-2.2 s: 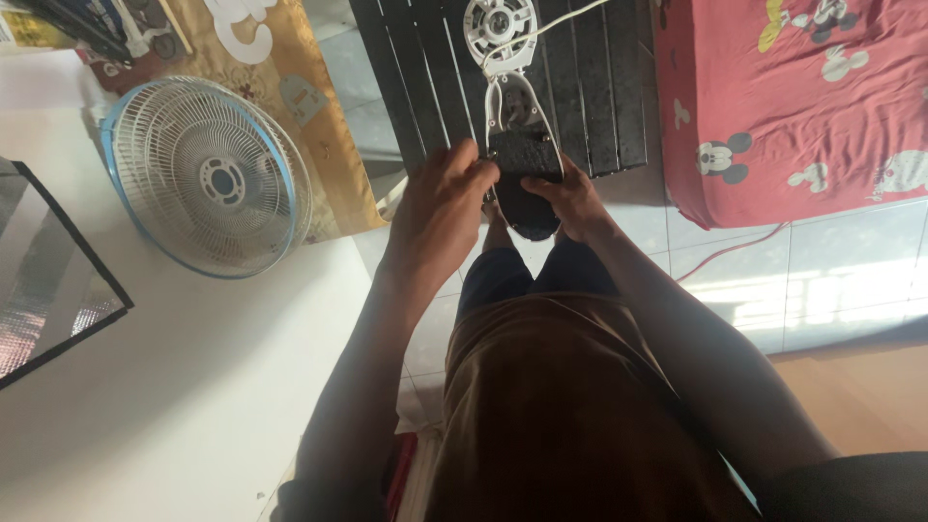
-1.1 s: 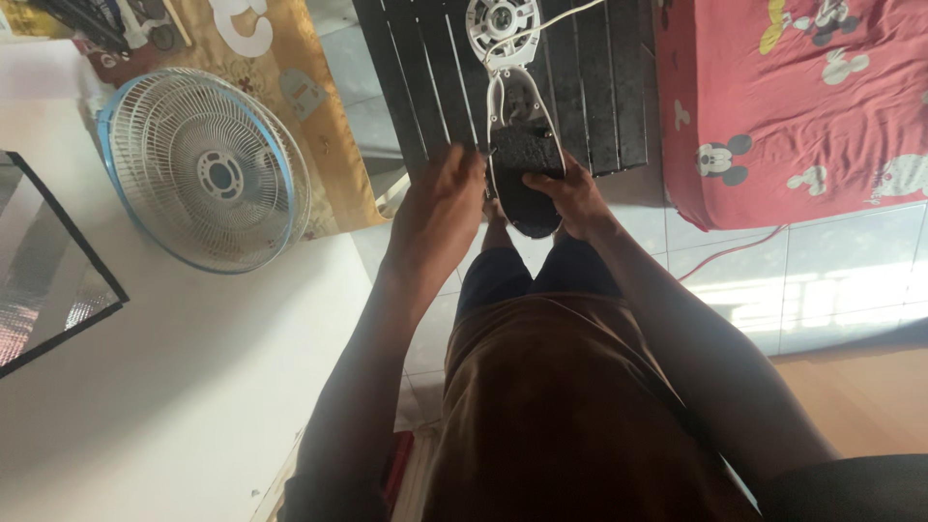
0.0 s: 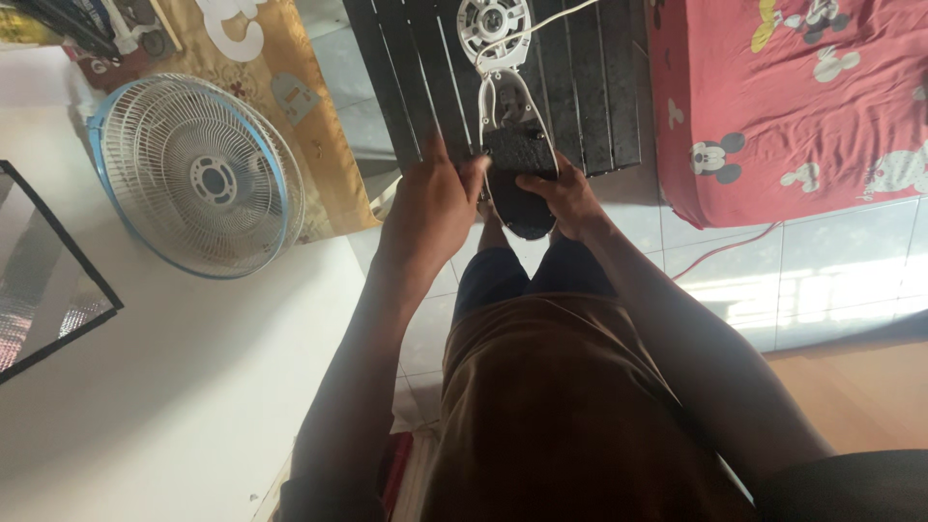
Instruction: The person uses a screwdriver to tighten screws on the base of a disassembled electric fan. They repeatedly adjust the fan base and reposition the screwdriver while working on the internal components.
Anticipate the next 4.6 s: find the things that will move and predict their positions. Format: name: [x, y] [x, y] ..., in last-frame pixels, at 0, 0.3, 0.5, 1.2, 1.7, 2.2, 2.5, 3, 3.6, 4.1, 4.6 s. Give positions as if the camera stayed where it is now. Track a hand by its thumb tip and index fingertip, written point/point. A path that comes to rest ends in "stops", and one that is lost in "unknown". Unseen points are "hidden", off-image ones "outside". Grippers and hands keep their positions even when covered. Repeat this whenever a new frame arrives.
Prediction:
white fan base with black bottom plate: [513, 133] [515, 131] [511, 131] [509, 132] [511, 122] [508, 124] [509, 123] [507, 122] [510, 115] [501, 81] [499, 78]
screwdriver with black and red handle: [473, 164] [473, 166] [472, 164] [471, 159] [494, 151] [503, 156] [505, 154] [504, 157] [526, 139] hidden hidden
left hand: [484, 175]/[454, 144] [477, 179]/[470, 147] [474, 165]/[455, 175] [472, 174]/[461, 166] [487, 172]/[476, 145] [501, 174]/[490, 154] [503, 170]/[491, 147] [506, 169]/[494, 143] [508, 170]/[510, 149] [552, 127]/[558, 118] [536, 134]/[553, 117]
right hand: [521, 182]/[523, 156] [521, 181]/[524, 154] [520, 181]/[520, 156] [518, 182]/[519, 154] [516, 175]/[515, 151] [515, 176]/[516, 152] [516, 175]/[515, 153] [515, 177]/[515, 151] [517, 177]/[520, 150] [519, 165]/[524, 135] [519, 171]/[526, 141]

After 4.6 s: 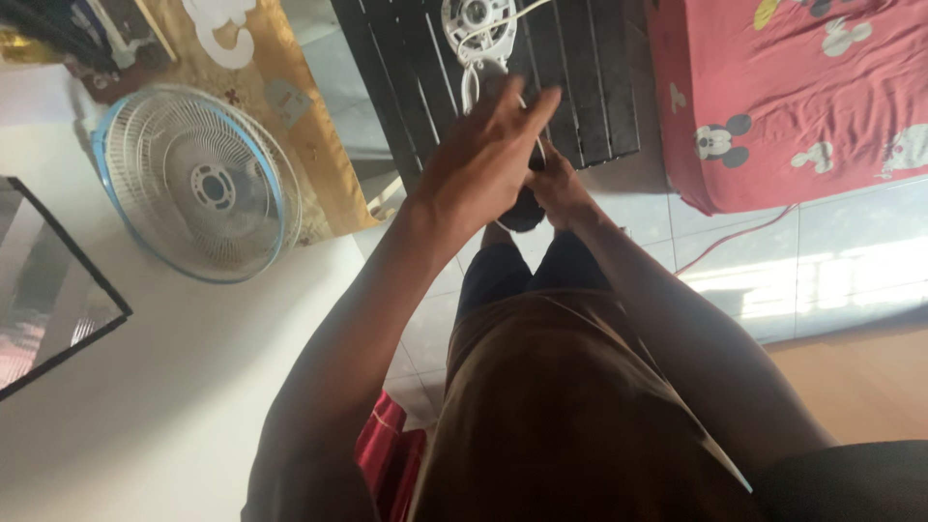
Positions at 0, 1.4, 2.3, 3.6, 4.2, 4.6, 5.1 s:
left hand: [516, 132]/[533, 114] [519, 144]/[532, 116] [522, 152]/[537, 101] [518, 131]/[516, 116] [527, 140]/[526, 116] [513, 132]/[513, 137] [514, 131]/[512, 126]

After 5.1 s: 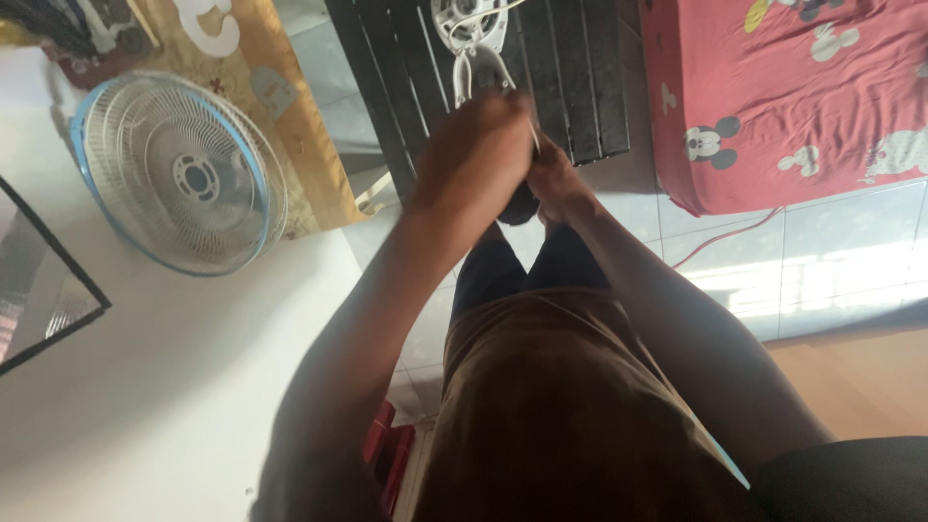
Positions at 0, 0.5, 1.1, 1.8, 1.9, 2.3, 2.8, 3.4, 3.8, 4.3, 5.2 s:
white fan base with black bottom plate: [483, 74] [494, 106] stops
screwdriver with black and red handle: hidden [439, 248] [449, 253] [450, 251] [450, 251] [449, 250] [464, 233] [458, 237] [455, 238] [455, 238] [465, 229]
left hand: [518, 121]/[516, 116] [438, 268]/[424, 247] [451, 273]/[436, 254] [451, 272]/[436, 251] [452, 273]/[437, 251] [451, 266]/[440, 271] [463, 258]/[458, 232] [465, 245]/[452, 240] [461, 244]/[451, 243] [460, 245]/[450, 246] [479, 249]/[470, 210]
right hand: [511, 157]/[515, 125] [509, 171]/[508, 154] [507, 168]/[508, 152] [508, 168]/[510, 149] stops

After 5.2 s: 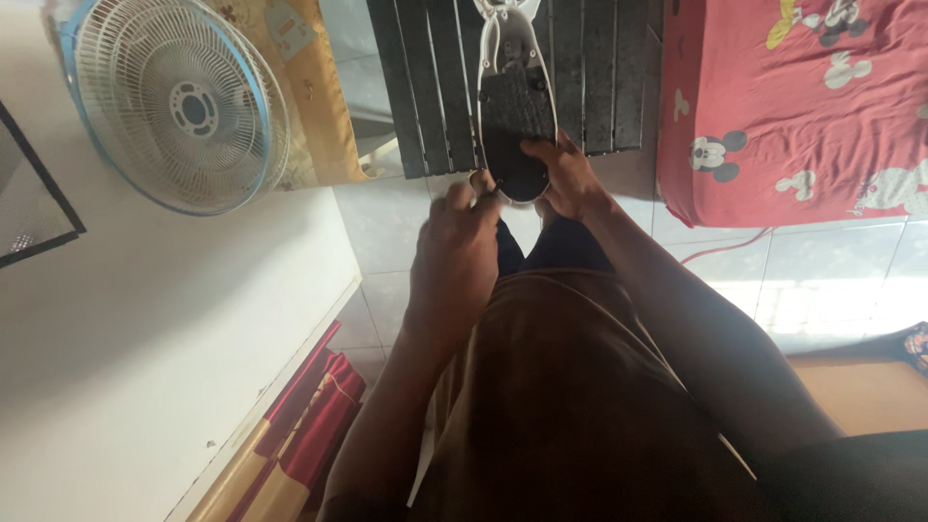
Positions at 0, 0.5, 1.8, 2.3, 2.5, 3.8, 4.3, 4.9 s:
left hand: [494, 221]/[491, 180] [495, 222]/[495, 173] [508, 222]/[474, 163] [494, 225]/[485, 190] [511, 238]/[488, 163] [509, 232]/[471, 185] [496, 217]/[467, 200] [495, 236]/[474, 226]
right hand: [529, 141]/[526, 131] [545, 132]/[528, 133] [542, 128]/[525, 129] [543, 133]/[527, 133] [540, 130]/[524, 134] stops

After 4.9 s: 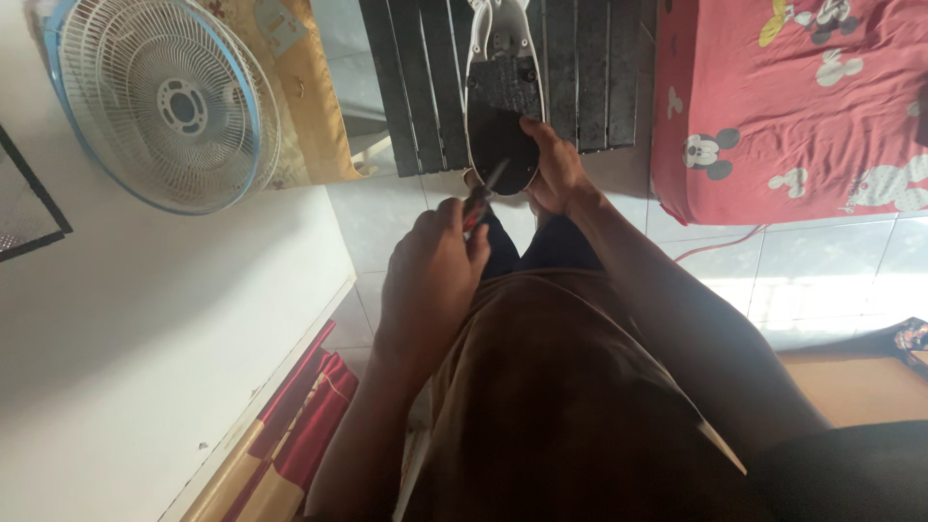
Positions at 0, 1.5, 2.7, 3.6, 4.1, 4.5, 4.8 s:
white fan base with black bottom plate: [503, 81] [500, 74] [499, 75] [506, 64] [517, 64] [524, 61] [528, 58]
screwdriver with black and red handle: [477, 200] [499, 201] [499, 201] hidden hidden hidden hidden
left hand: [483, 232]/[462, 222] [505, 224]/[485, 211] [506, 220]/[483, 207] [552, 186]/[562, 134] [561, 184]/[548, 143] [580, 170]/[576, 123] [589, 189]/[607, 113]
right hand: [531, 120]/[511, 131] [544, 126]/[512, 127] [542, 128]/[517, 129] [551, 128]/[523, 137] [563, 123]/[524, 120] [575, 125]/[537, 122] [572, 125]/[535, 124]

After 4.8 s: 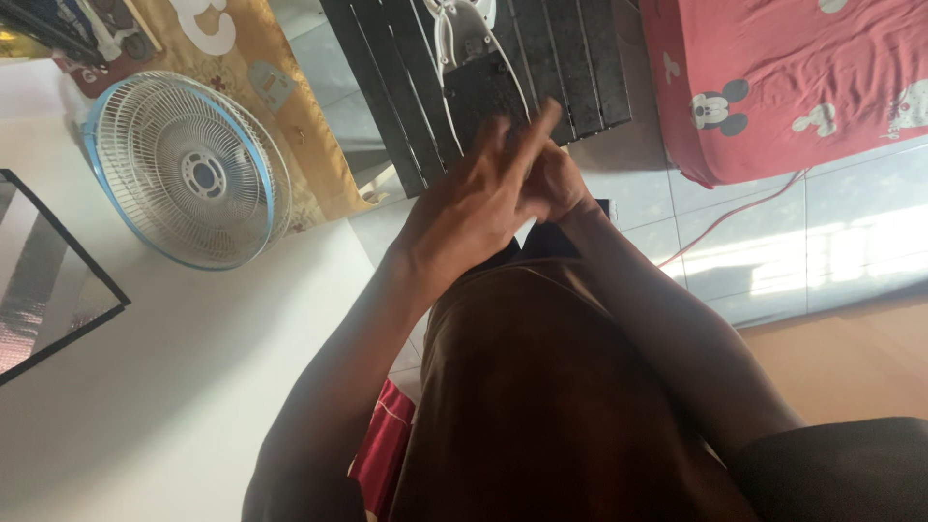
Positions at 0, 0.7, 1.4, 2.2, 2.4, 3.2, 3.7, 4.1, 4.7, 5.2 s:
screwdriver with black and red handle: hidden hidden hidden hidden hidden hidden [562, 188] [523, 177] hidden hidden
left hand: [535, 199]/[539, 124] [524, 203]/[549, 151] [527, 198]/[516, 189] [532, 192]/[505, 151] [520, 194]/[522, 182] [523, 194]/[512, 191] [567, 200]/[560, 151] [528, 188]/[524, 158] [515, 194]/[515, 186] [518, 196]/[517, 204]
right hand: [534, 130]/[500, 135] [540, 131]/[498, 139] [536, 128]/[495, 133] [536, 124]/[505, 133] [538, 128]/[500, 135] [537, 133]/[497, 141] [541, 147]/[515, 137] [530, 132]/[506, 151] stops

